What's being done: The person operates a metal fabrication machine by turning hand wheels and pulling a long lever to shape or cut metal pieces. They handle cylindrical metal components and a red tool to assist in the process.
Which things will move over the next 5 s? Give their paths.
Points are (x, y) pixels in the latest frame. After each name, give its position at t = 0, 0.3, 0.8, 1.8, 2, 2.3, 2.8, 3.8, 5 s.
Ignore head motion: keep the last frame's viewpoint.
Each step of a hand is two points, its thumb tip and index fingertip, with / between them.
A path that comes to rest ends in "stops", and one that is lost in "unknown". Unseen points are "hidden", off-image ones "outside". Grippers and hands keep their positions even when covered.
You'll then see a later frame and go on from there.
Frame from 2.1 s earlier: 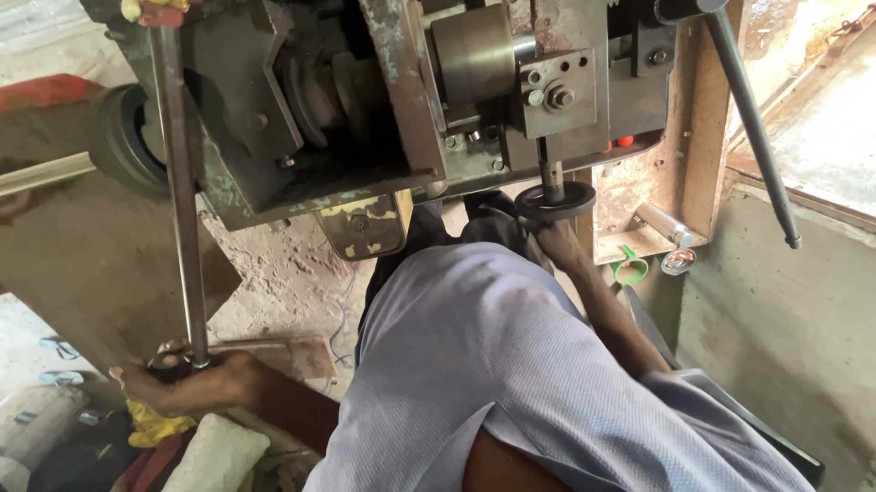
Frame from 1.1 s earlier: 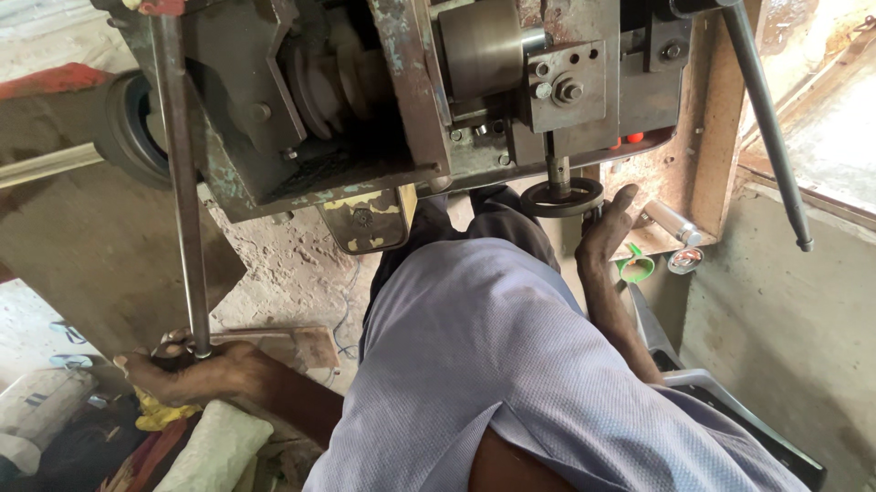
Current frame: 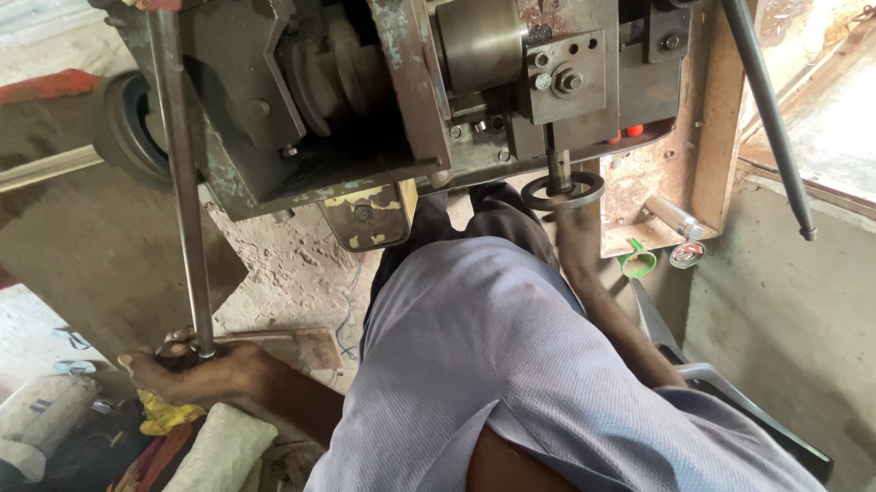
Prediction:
long steel lever: (183, 182) (180, 180) (207, 183) (186, 188) (185, 186) stops
left hand: (134, 365)/(152, 358) (123, 364)/(143, 357) (210, 348)/(179, 362) (125, 372)/(147, 354) (126, 373)/(145, 356) (127, 373)/(144, 353) (125, 369)/(154, 363) (122, 374)/(150, 361) (128, 375)/(141, 359)
right hand: (556, 202)/(549, 214) (577, 198)/(567, 207) (578, 197)/(578, 183) (627, 182)/(582, 196) (633, 181)/(607, 217) (632, 177)/(604, 214) (519, 202)/(525, 203) (574, 207)/(560, 210) (628, 179)/(595, 216)

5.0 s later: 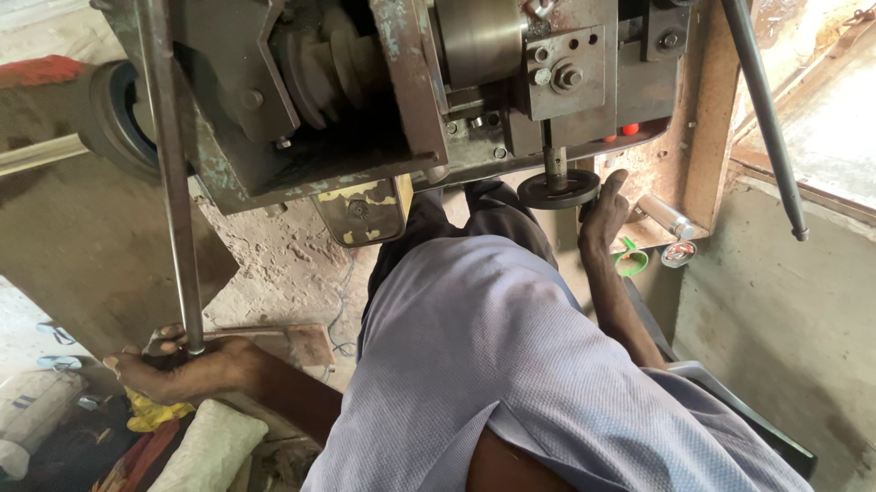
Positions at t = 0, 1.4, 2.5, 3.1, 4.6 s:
right hand: (628, 175)/(594, 211) (556, 200)/(549, 192) (616, 176)/(590, 210) (526, 216)/(528, 224) (634, 176)/(603, 213)

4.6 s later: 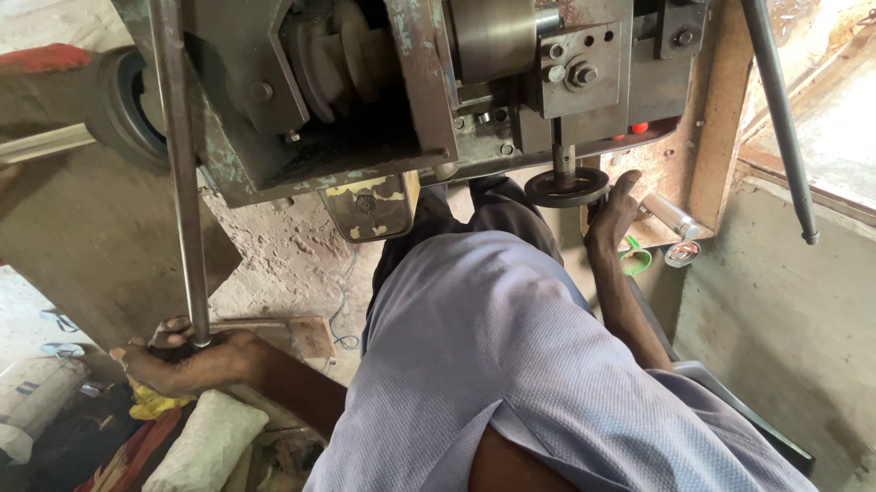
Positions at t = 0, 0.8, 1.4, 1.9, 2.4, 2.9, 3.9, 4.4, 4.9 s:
long steel lever: (182, 167) (185, 169) (183, 165) (186, 172) (186, 173) (192, 183) (176, 221) stops
black hand wheel: (567, 186) (567, 184) (568, 182) (568, 187) (569, 186) (571, 188) (577, 139) (577, 142) (574, 149)
left hand: (122, 358)/(144, 340) (145, 361)/(141, 333) (119, 350)/(140, 333) (122, 359)/(141, 336) (124, 362)/(149, 337) (122, 359)/(150, 343) (122, 366)/(147, 350) (123, 366)/(150, 359) (115, 366)/(143, 352)
right hand: (640, 175)/(607, 212) (592, 205)/(578, 209) (538, 209)/(542, 195) (570, 195)/(561, 207) (643, 174)/(608, 210) (555, 195)/(546, 204) (563, 153)/(559, 147) (576, 155)/(575, 149) (556, 154)/(556, 150)

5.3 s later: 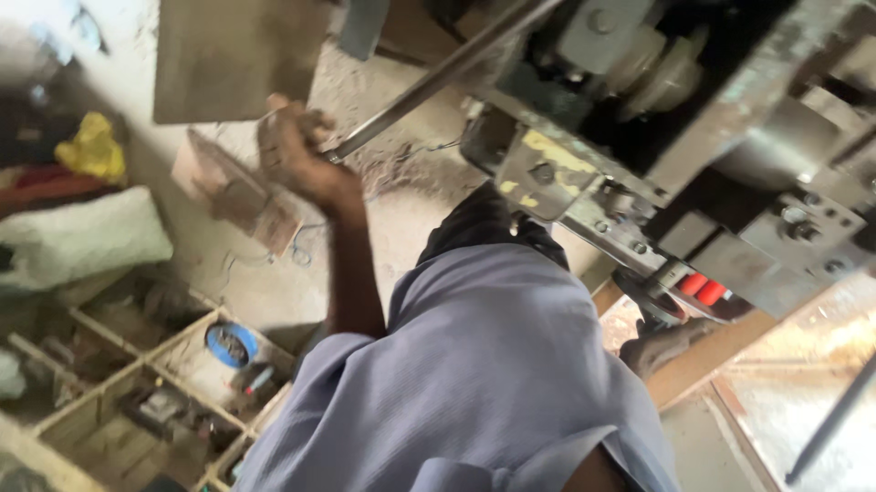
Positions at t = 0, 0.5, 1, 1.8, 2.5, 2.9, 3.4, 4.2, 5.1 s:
long steel lever: (448, 72) (456, 46) (474, 40) (441, 19) (442, 25) (434, 19) (439, 20) stops
black hand wheel: (649, 298) (635, 302) (620, 298) (633, 302) (624, 304) (630, 300) (617, 301) (631, 304) (624, 300)
left hand: (276, 110)/(301, 121) (316, 106)/(319, 99) (360, 144)/(324, 130) (269, 97)/(286, 111) (265, 109)/(289, 106) (256, 110)/(277, 98) (267, 118)/(283, 103) (264, 102)/(286, 106) (268, 104)/(290, 114)
right hand: (616, 264)/(615, 263) (650, 326)/(650, 314) (621, 302)/(629, 295) (678, 326)/(647, 307) (607, 295)/(594, 296) (610, 315)/(601, 309) (585, 288)/(586, 291) (682, 335)/(640, 310) (685, 332)/(634, 339)

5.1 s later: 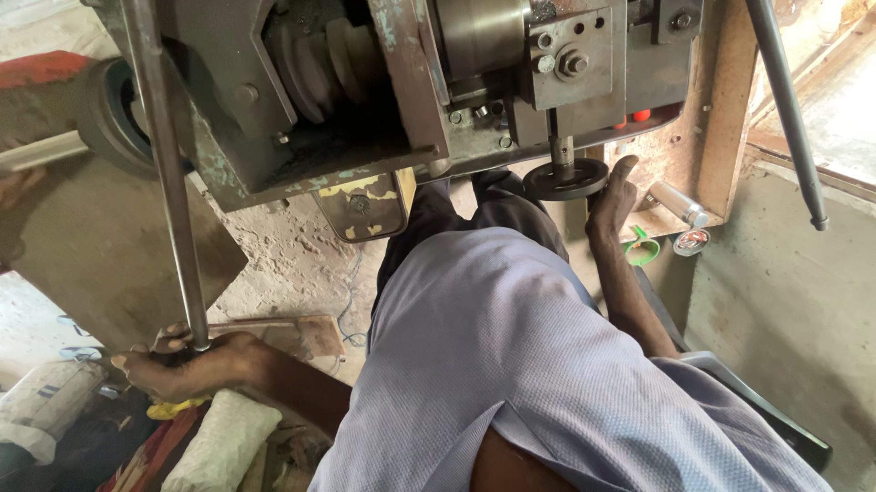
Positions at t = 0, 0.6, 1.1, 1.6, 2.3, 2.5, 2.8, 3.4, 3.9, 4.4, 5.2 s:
long steel lever: (171, 171) (172, 171) (194, 174) (180, 174) stops
left hand: (122, 368)/(149, 351) (127, 369)/(139, 344) (206, 341)/(175, 357) (127, 369)/(146, 345) (124, 366)/(144, 344) (126, 373)/(145, 347) (127, 370)/(150, 351) (133, 364)/(151, 345) (142, 374)/(153, 351) (130, 373)/(159, 356) (133, 370)/(153, 344)
right hand: (635, 160)/(605, 201) (594, 194)/(584, 194) (563, 178)/(562, 185) (589, 187)/(581, 180) (640, 169)/(612, 207) (644, 167)/(614, 205) (635, 168)/(603, 211) (539, 215)/(535, 216) (535, 201)/(533, 201) (550, 205)/(544, 206) (645, 162)/(616, 203)

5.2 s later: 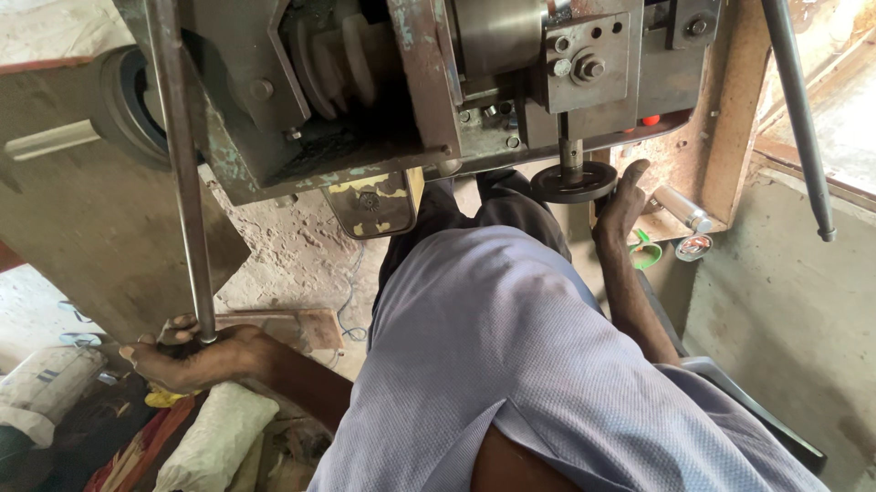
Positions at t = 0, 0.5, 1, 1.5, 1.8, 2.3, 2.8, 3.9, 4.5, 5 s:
long steel lever: (185, 165) (188, 171) (183, 176) (223, 181) (240, 201) (246, 215) (265, 219) (287, 244) (269, 200) (239, 182)
left hand: (132, 361)/(153, 335) (128, 353)/(164, 345) (146, 351)/(161, 335) (264, 310)/(251, 293) (288, 304)/(259, 285) (293, 304)/(263, 283) (304, 296)/(278, 279) (316, 293)/(291, 284) (305, 289)/(282, 272) (289, 298)/(275, 282)
right hand: (647, 164)/(617, 204) (549, 181)/(549, 185) (593, 194)/(586, 179) (562, 181)/(568, 167) (568, 194)/(590, 181) (642, 10)/outside outside outside (785, 2)/outside (700, 30)/(736, 39)

